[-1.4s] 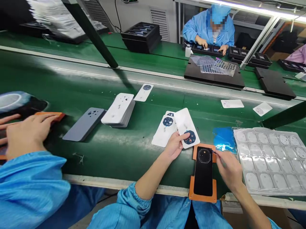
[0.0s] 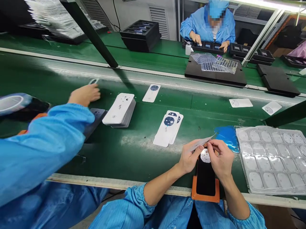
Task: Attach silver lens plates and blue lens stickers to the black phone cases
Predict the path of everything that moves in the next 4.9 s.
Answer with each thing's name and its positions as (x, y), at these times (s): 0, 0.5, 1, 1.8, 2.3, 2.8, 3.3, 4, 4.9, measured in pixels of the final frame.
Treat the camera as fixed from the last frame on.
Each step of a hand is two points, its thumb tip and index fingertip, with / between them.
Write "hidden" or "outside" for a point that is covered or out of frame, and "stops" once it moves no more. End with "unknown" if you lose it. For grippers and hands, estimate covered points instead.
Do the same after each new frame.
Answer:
white phone back cover with grey inside: (201, 142) (203, 145) (190, 129) (209, 172) (207, 174) (207, 174) (208, 172) (230, 155) (226, 154)
round silver lens plate: (206, 156) (206, 156) (206, 156) hidden hidden hidden hidden (224, 155) (220, 155)
left hand: (203, 146)/(208, 140) (205, 151)/(210, 142) (193, 133)/(198, 136) (202, 164)/(207, 160) (199, 167)/(206, 158) (198, 171)/(204, 161) (200, 174)/(208, 159) (220, 154)/(220, 145) (222, 150)/(219, 147)
right hand: (210, 144)/(208, 144) (210, 143)/(208, 145) (240, 142)/(241, 146) (219, 168)/(210, 160) (218, 169)/(208, 158) (218, 176)/(209, 162) (221, 176)/(211, 164) (233, 163)/(232, 161) (230, 162)/(231, 160)

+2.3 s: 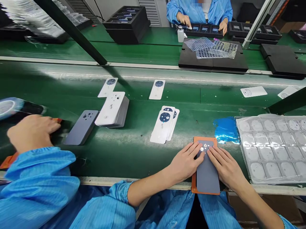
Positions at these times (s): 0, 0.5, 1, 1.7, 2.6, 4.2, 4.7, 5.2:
white phone back cover with grey inside: (207, 167) (207, 166) (208, 167) (232, 148) (228, 148) (241, 94) stops
white phone back cover with grey inside: (157, 89) (157, 89) (157, 89) (157, 89) (157, 89) (180, 91) hidden hidden
round silver lens plate: hidden hidden hidden (222, 149) (218, 149) (218, 94) hidden hidden
left hand: (198, 162)/(204, 152) (196, 166)/(202, 156) (198, 169)/(206, 154) (219, 148)/(219, 138) (221, 144)/(218, 140) (190, 94)/(181, 85) unknown
right hand: (217, 162)/(206, 153) (217, 169)/(207, 156) (220, 169)/(210, 159) (233, 156)/(232, 154) (230, 155)/(230, 153) (217, 124)/(218, 122) outside outside

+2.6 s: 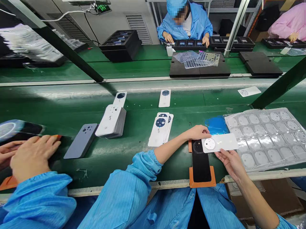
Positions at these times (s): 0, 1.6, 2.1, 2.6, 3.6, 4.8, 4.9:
white phone back cover with grey inside: (219, 143) (220, 95) stops
white phone back cover with grey inside: (164, 98) (171, 98) hidden hidden (165, 120) (179, 133) (180, 133)
round silver lens plate: (209, 144) (202, 96) hidden hidden hidden hidden hidden
left hand: (212, 140)/(210, 137) (181, 100)/(171, 93) unknown
right hand: (220, 148)/(221, 147) (204, 121)/(206, 120) (292, 141)/(295, 140) outside (203, 154)/(195, 152) (193, 132)/(191, 132) (193, 132)/(191, 133)

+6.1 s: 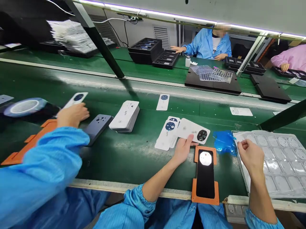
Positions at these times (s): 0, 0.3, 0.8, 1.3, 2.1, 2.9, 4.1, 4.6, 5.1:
white phone back cover with grey inside: (193, 131) (209, 169) (208, 172) (206, 174) (218, 171) (231, 157) (233, 115) stops
white phone back cover with grey inside: (163, 102) (163, 102) (163, 102) (163, 102) (163, 102) (163, 102) (185, 104) (200, 98) (188, 128)
round silver lens plate: (206, 158) hidden hidden hidden hidden (221, 156) (222, 112) hidden hidden
left hand: (195, 136)/(200, 139) (203, 164)/(210, 161) (200, 167)/(206, 163) (197, 175)/(203, 162) (204, 170)/(210, 150) (219, 156)/(219, 148) (193, 111)/(184, 101) (200, 92)/(194, 90) (191, 123)/(188, 123)
right hand: (237, 144)/(238, 146) (220, 168)/(210, 160) (219, 172)/(210, 164) (216, 175)/(208, 159) (225, 173)/(218, 165) (231, 163)/(230, 160) (217, 153)/(215, 147) unknown

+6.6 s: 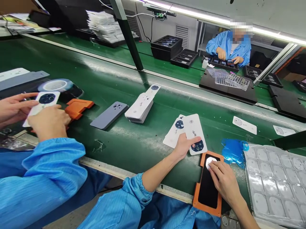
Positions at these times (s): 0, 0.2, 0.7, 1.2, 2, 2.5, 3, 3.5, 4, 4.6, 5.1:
white phone back cover with grey inside: (195, 134) (197, 132) (207, 146) (210, 150) (208, 145) (211, 160) (218, 181) (216, 179) (215, 178) (240, 177) (240, 169)
round silver lens plate: (211, 163) (211, 163) (212, 164) (212, 164) (212, 164) (212, 164) hidden hidden hidden (223, 164) (226, 165)
left hand: (202, 137)/(199, 136) (202, 138)/(200, 137) (208, 148)/(214, 147) (209, 154)/(216, 147) (206, 146)/(211, 146) (208, 160)/(215, 157) (209, 175)/(215, 170) (204, 174)/(209, 168) (202, 177)/(209, 168) (213, 164)/(218, 151) (224, 163)/(225, 155)
right hand: (212, 169)/(208, 165) (212, 170)/(208, 167) (214, 151)/(214, 151) (216, 151)/(214, 151) (221, 151)/(220, 153) (239, 166)/(239, 162) (225, 184)/(218, 172) (224, 180)/(215, 170) (222, 186)/(214, 170) (235, 180)/(230, 173) (238, 174)/(236, 171)

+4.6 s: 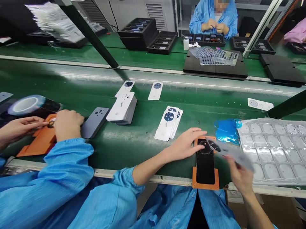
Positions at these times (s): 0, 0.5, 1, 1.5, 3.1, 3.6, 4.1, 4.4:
white phone back cover with grey inside: (229, 155) (231, 147) (235, 146) (237, 133) (242, 98) stops
white phone back cover with grey inside: (155, 91) (155, 91) (155, 91) (155, 91) (176, 90) (174, 79) (179, 118) (177, 119)
round silver lens plate: (215, 146) (219, 146) (220, 147) (218, 137) hidden hidden hidden hidden
round silver lens plate: hidden hidden hidden hidden hidden (240, 132) (208, 148) (205, 148)
left hand: (203, 148)/(208, 135) (217, 145)/(218, 137) (222, 141)/(219, 142) (219, 132)/(215, 134) (180, 89)/(169, 84) (177, 77)/(176, 78) (187, 121)/(186, 119) (187, 122)/(185, 121)
right hand: (228, 158)/(223, 153) (231, 152)/(230, 149) (231, 152)/(229, 150) (218, 141)/(218, 137) unknown

